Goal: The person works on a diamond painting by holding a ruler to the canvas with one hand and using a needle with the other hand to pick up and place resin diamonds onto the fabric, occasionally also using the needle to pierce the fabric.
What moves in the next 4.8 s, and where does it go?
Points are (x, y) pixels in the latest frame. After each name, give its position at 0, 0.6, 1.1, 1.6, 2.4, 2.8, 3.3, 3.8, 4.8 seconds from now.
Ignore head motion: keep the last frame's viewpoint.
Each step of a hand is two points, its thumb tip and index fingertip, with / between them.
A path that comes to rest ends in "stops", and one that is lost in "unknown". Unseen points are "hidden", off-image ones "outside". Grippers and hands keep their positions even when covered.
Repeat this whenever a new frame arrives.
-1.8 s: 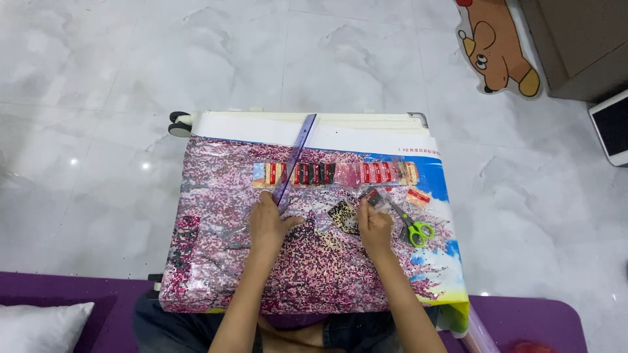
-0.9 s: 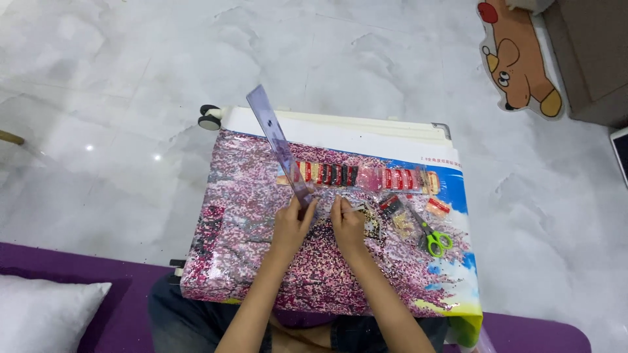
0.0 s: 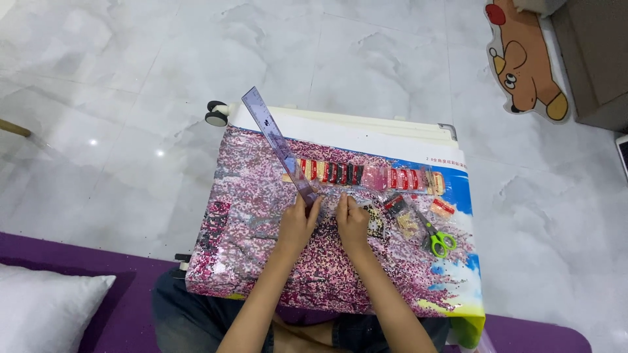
translucent purple ruler: (282, 150) (284, 150) (282, 149) (308, 143) (298, 140) (297, 139) (272, 147) (289, 150) (290, 147)
thin needle-like diamond pen: (356, 204) (352, 204) (349, 205) (410, 227) (406, 206) (404, 206) (401, 213) (361, 206) (352, 204)
left hand: (318, 200)/(316, 194) (319, 200)/(318, 195) (318, 200)/(316, 197) (307, 196)/(311, 192) (304, 197)/(313, 194) (303, 196)/(313, 193) (313, 192)/(317, 192) (321, 198)/(317, 193) (320, 198)/(317, 192)
right hand: (343, 195)/(337, 213) (336, 198)/(334, 209) (334, 200)/(331, 209) (396, 204)/(382, 211) (391, 199)/(386, 218) (390, 200)/(385, 219) (380, 197)/(371, 211) (342, 195)/(335, 212) (335, 197)/(334, 212)

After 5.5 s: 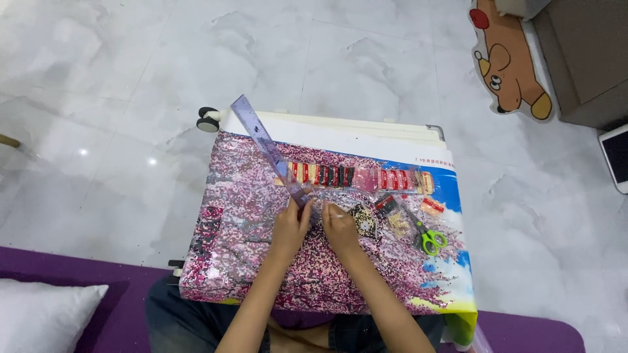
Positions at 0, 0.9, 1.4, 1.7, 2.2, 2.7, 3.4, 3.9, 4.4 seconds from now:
translucent purple ruler: (274, 156) (255, 166) (254, 166) (254, 166) (253, 166) (252, 166) (272, 156) stops
thin needle-like diamond pen: (339, 214) (400, 207) (400, 206) (400, 207) (401, 208) (387, 217) (347, 206) (348, 204) (342, 203)
right hand: (325, 203)/(324, 219) (383, 197)/(375, 216) (388, 199)/(379, 218) (389, 199)/(378, 219) (392, 200)/(380, 216) (400, 199)/(380, 215) (332, 198)/(328, 217) (336, 196)/(329, 216) (329, 196)/(326, 216)

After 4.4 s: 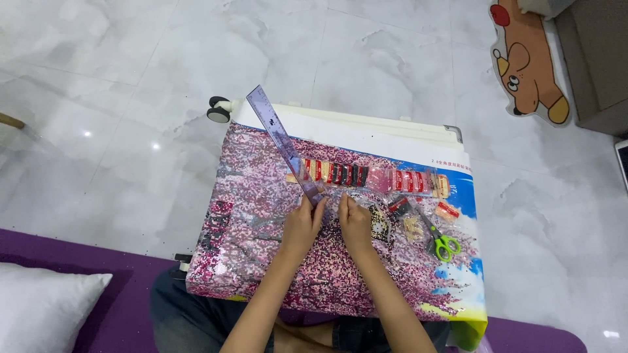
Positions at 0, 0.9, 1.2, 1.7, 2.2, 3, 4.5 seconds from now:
translucent purple ruler: (289, 150) (288, 150) (286, 151) (285, 150) (273, 161) (270, 155) (295, 150)
thin needle-like diamond pen: (357, 204) (356, 204) (363, 206) (389, 211) (417, 216) (407, 224) (354, 203)
right hand: (344, 196)/(339, 216) (343, 198)/(339, 218) (350, 198)/(342, 215) (370, 201)/(360, 215) (400, 204)/(389, 224) (391, 201)/(377, 217) (341, 196)/(336, 212)

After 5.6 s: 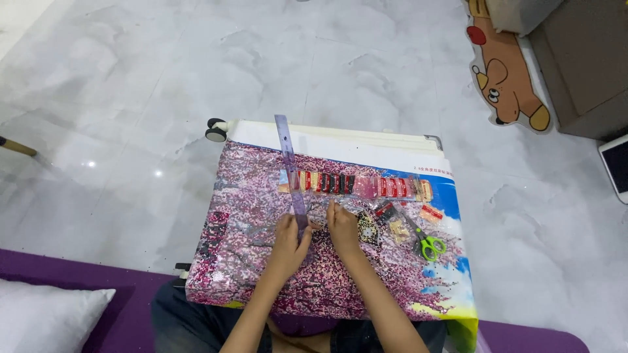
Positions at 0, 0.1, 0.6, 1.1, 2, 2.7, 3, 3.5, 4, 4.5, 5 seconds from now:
translucent purple ruler: (293, 183) (297, 184) (308, 185) (313, 186) (273, 179) (258, 165) (270, 164) (282, 168) (284, 166) stops
thin needle-like diamond pen: (343, 211) (342, 211) (379, 217) (405, 219) (405, 223) (400, 221) (395, 223) (345, 209) (342, 207) stops
left hand: (309, 228)/(310, 229) (311, 229)/(312, 229) (317, 234)/(316, 229) (320, 235)/(316, 231) (301, 227)/(304, 226) (300, 204)/(301, 201) (311, 207)/(307, 203) (314, 209)/(309, 201) (314, 209)/(306, 208) (314, 209)/(308, 200) (313, 210)/(309, 198)
right hand: (331, 204)/(328, 220) (330, 204)/(328, 221) (373, 202)/(357, 215) (393, 207)/(382, 220) (386, 207)/(383, 226) (382, 208)/(378, 229) (373, 206)/(368, 221) (330, 200)/(325, 218) stops

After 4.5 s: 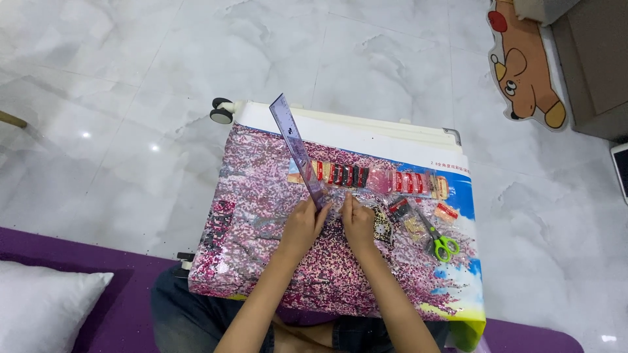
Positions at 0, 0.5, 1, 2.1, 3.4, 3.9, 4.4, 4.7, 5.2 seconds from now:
translucent purple ruler: (301, 157) (301, 156) (315, 150) (336, 167) (300, 148) (299, 149) (288, 151) stops
thin needle-like diamond pen: (360, 204) (357, 203) (356, 207) (418, 219) (421, 218) (419, 218) (417, 215) (371, 207) (359, 208)
left hand: (329, 206)/(323, 195) (328, 206)/(324, 193) (324, 205)/(324, 202) (330, 219)/(326, 212) (319, 204)/(321, 209) (317, 205)/(319, 208) (316, 204)/(319, 199) (323, 203)/(318, 204) (320, 203)/(319, 196)
right hand: (346, 196)/(340, 214) (344, 196)/(339, 214) (341, 199)/(338, 216) (404, 208)/(394, 226) (408, 207)/(396, 226) (404, 206)/(397, 227) (401, 200)/(391, 212) (355, 195)/(344, 212) (344, 197)/(336, 212)

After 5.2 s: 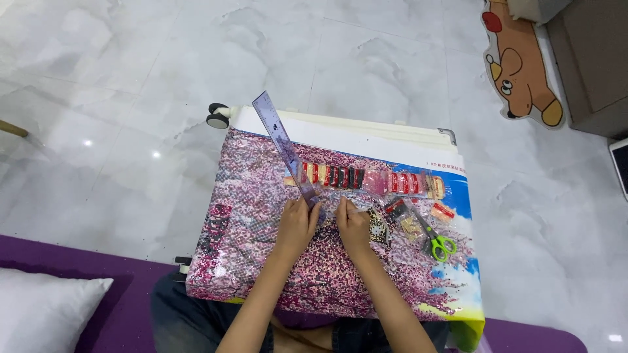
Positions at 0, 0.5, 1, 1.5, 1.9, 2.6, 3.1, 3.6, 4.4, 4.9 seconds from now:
translucent purple ruler: (289, 157) (284, 157) (283, 156) (282, 159) (276, 160) (271, 163) (263, 164) (256, 166) (180, 214) (219, 278)
thin needle-like diamond pen: (356, 210) (359, 209) (356, 215) (358, 215) (361, 217) (349, 248) (342, 206) (340, 223) (380, 267) (404, 292)
left hand: (318, 206)/(317, 198) (317, 204)/(315, 204) (316, 204)/(314, 199) (315, 204)/(313, 199) (314, 201)/(313, 202) (311, 200)/(310, 200) (309, 199)/(310, 200) (308, 199)/(308, 200) (234, 245)/(232, 228) (243, 315)/(249, 301)
right hand: (342, 199)/(334, 214) (346, 199)/(337, 216) (338, 204)/(333, 216) (340, 205)/(335, 217) (348, 205)/(339, 213) (331, 230)/(332, 221) (323, 218)/(346, 173) (328, 218)/(344, 180) (414, 318)/(423, 306) (389, 276)/(417, 251)

